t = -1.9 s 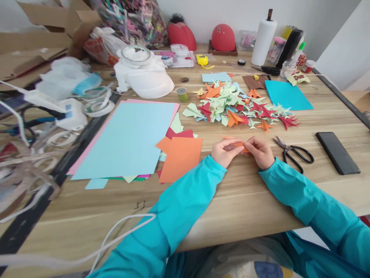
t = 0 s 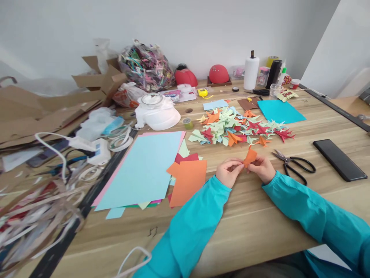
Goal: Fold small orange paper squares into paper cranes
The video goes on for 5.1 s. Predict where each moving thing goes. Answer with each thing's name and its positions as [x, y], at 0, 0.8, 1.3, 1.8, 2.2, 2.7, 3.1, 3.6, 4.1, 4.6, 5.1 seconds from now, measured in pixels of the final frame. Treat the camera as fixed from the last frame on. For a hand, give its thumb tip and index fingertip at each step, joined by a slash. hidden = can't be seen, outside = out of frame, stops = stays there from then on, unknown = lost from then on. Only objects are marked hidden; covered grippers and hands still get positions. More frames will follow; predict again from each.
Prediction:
folded orange paper plane: [250, 158] [248, 169] [245, 180] [256, 166] [257, 162] [242, 156] [244, 156] [251, 155] [233, 137] stops
left hand: [244, 165]/[244, 166] [242, 161]/[239, 163] [243, 170]/[244, 166] [237, 159]/[239, 160] [234, 157]/[236, 159] [243, 162]/[242, 160] [245, 167]/[239, 166] [235, 164]/[235, 161] [233, 163]/[234, 161] [242, 166]/[240, 167] [213, 163]/[218, 161]
right hand: [244, 166]/[244, 162] [253, 178]/[242, 172] [253, 187]/[244, 186] [259, 173]/[255, 173] [260, 170]/[258, 169] [243, 167]/[250, 168] [243, 167]/[246, 163] [249, 162]/[254, 157] [228, 148]/[235, 134] [217, 210]/[201, 198] outside

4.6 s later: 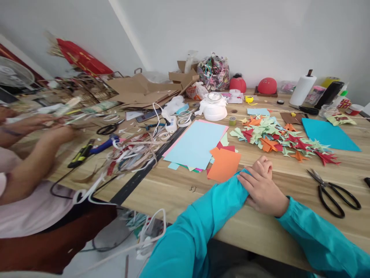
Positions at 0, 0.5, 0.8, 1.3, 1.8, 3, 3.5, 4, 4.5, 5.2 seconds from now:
orange paper square: [224, 165] [224, 165] [233, 165] [236, 168] [238, 169] [252, 168] [281, 179] [278, 181] [278, 163] [279, 169]
left hand: [273, 171]/[271, 170] [249, 158]/[252, 158] [228, 155]/[228, 148] [230, 153]/[231, 149] [233, 155]/[235, 151] [275, 172]/[277, 170] [283, 181]/[281, 161] [274, 171]/[274, 171] [268, 164]/[273, 154] [267, 163]/[275, 158]
right hand: [244, 195]/[234, 180] [222, 244]/[204, 235] [241, 216]/[229, 210] [270, 179]/[266, 176] [269, 177]/[265, 175] [279, 169]/[275, 167] [285, 165]/[285, 164] [286, 164]/[288, 160] [284, 165]/[289, 156] [288, 162]/[288, 161]

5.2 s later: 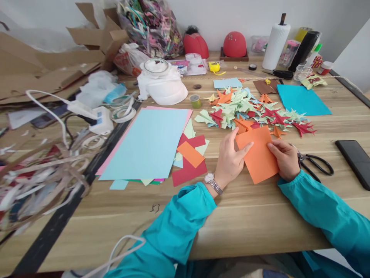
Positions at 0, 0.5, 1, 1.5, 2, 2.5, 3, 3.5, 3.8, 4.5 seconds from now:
orange paper square: [258, 154] [258, 160] [252, 156] [250, 151] [241, 156] [241, 154] [242, 152] [243, 154] [244, 154] [248, 154]
left hand: [244, 151]/[253, 144] [249, 157]/[252, 160] [246, 159]/[245, 159] [239, 153]/[240, 155] [230, 165]/[232, 167] [237, 168]/[232, 167] [236, 162]/[232, 164] [236, 163]/[232, 165] [234, 165]/[236, 165] [232, 162]/[234, 152]
right hand: [268, 144]/[268, 143] [264, 148]/[263, 142] [258, 170]/[254, 156] [265, 160]/[259, 160] [262, 160]/[258, 160] [257, 163]/[253, 158] [256, 159]/[256, 153] [256, 159]/[256, 159] [255, 161]/[254, 157] [255, 158]/[255, 164]

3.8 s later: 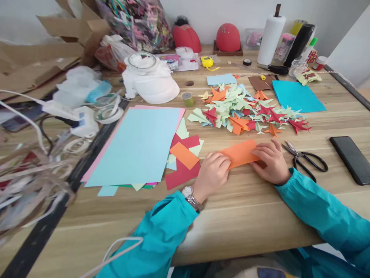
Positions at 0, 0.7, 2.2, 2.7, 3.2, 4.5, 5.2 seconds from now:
left hand: [229, 165]/[232, 165] [227, 163]/[229, 152] [238, 180]/[239, 164] stops
right hand: [252, 161]/[250, 157] [251, 158]/[252, 164] [249, 166]/[245, 153] [249, 167]/[245, 152] stops

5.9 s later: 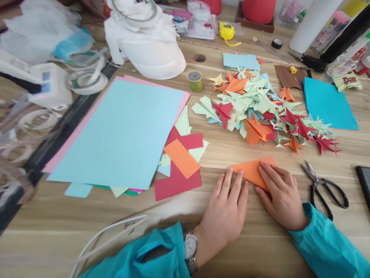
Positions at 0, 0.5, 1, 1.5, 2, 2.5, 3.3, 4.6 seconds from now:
orange paper square: [253, 171] [253, 172] [253, 171] [253, 172] [253, 171] [253, 171] [259, 171] [264, 180]
left hand: [246, 204]/[248, 182] [246, 204]/[247, 182] [248, 204]/[248, 181] [249, 203]/[248, 182] [249, 203]/[248, 178] [250, 203]/[247, 179] [251, 205]/[249, 179] [242, 183]/[244, 171]
right hand: [259, 187]/[259, 166] [259, 187]/[258, 166] [259, 187]/[259, 166] [259, 187]/[258, 166] [259, 187]/[258, 166] [258, 187]/[258, 166] [247, 203]/[249, 184] [269, 209]/[268, 208]

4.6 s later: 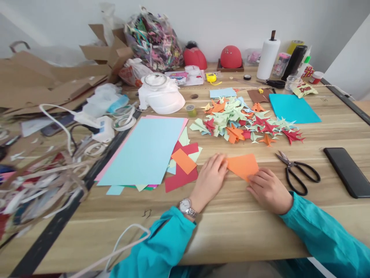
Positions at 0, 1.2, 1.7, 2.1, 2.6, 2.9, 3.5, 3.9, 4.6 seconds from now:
orange paper square: [243, 166] [239, 164] [238, 162] [243, 155] [234, 170] [233, 173] [232, 171] [235, 175] [238, 170]
left hand: [226, 171]/[228, 163] [215, 179]/[217, 181] [214, 175]/[218, 175] [205, 169]/[209, 170] [235, 183]/[237, 181] [236, 189]/[234, 186] [236, 188]/[236, 187] [232, 188]/[233, 185] [228, 185]/[235, 176]
right hand: [248, 186]/[250, 188] [253, 173]/[245, 171] [262, 167]/[257, 165] [263, 164]/[259, 163] [247, 187]/[240, 186] [245, 189]/[241, 188] [244, 188]/[238, 187] [248, 188]/[241, 188] [251, 183]/[243, 182]

